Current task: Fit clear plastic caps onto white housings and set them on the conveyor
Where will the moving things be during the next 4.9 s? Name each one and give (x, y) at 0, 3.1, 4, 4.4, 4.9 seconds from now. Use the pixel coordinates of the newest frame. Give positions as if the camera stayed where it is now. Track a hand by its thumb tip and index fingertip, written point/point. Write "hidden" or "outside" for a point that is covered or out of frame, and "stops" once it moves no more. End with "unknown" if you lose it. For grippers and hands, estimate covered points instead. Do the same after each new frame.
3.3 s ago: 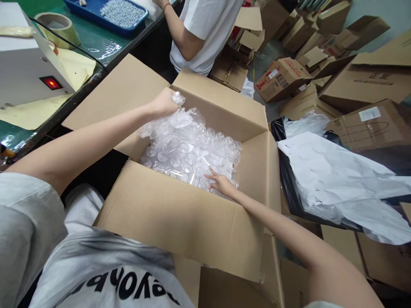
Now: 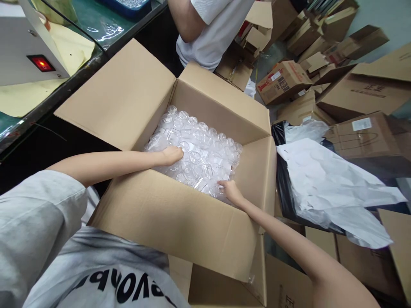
thin translucent plastic sheet: (199, 167) (337, 193) (319, 213) stops
left hand: (179, 159)/(178, 159) (184, 182)/(196, 176) (187, 168)/(190, 167) (186, 176)/(184, 170) (177, 179)/(184, 180)

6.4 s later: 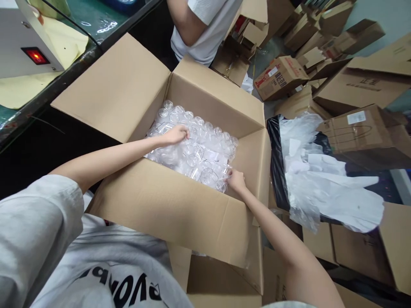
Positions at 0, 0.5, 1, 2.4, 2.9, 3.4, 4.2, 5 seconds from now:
bunch of clear plastic caps in thin wrapping: (196, 164) (208, 173) (210, 173) (210, 166) (208, 156) (212, 161) (208, 159) (200, 157)
right hand: (225, 178)/(228, 177) (223, 175)/(227, 177) (224, 172)/(227, 174) (217, 152)/(218, 151) (213, 137)/(215, 131) unknown

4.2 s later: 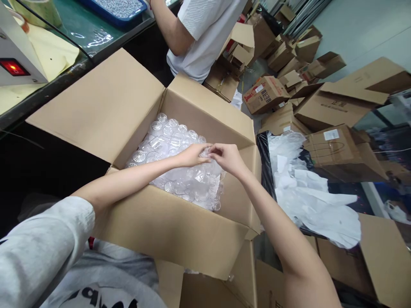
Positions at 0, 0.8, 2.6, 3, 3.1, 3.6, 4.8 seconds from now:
bunch of clear plastic caps in thin wrapping: (201, 178) (193, 173) (196, 178) (201, 178) (201, 178) (201, 180) (201, 183)
left hand: (208, 161)/(210, 151) (193, 150)/(191, 153) (195, 158)/(193, 159) (196, 164)/(195, 164) (196, 166)/(194, 166) (195, 167)/(195, 164) (201, 168)/(206, 167)
right hand: (209, 155)/(208, 154) (208, 174)/(207, 171) unknown

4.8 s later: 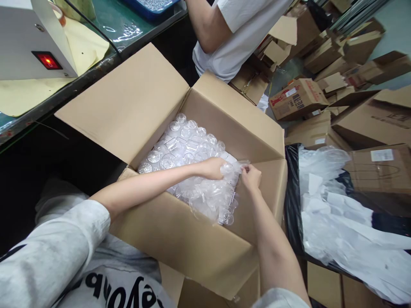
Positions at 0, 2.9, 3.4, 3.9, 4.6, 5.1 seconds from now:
bunch of clear plastic caps in thin wrapping: (215, 192) (209, 188) (209, 186) (187, 186) (201, 169) (186, 182)
left hand: (219, 178)/(225, 177) (216, 174)/(219, 174) (210, 167)/(219, 160) (202, 171)/(198, 168) (196, 157)/(205, 141) (197, 168)/(197, 167)

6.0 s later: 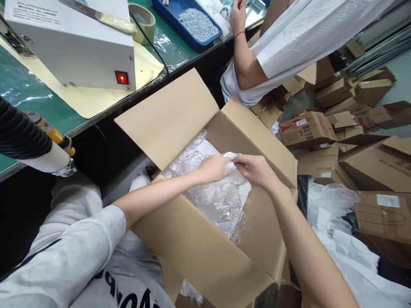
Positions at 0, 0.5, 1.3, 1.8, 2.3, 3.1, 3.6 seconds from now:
bunch of clear plastic caps in thin wrapping: (217, 190) (208, 203) (227, 185) (257, 181) (135, 239) (84, 269) (85, 260)
left hand: (225, 171)/(230, 162) (215, 184)/(217, 182) (238, 172)/(233, 172) (290, 168)/(280, 167) (133, 213)/(138, 207) (92, 246)/(95, 243) (91, 237)/(88, 237)
right hand: (236, 165)/(232, 166) (192, 139)/(196, 137) (252, 161)/(252, 162) (307, 161)/(295, 152) (178, 182)/(179, 178) (174, 188)/(173, 176) (177, 177)/(179, 178)

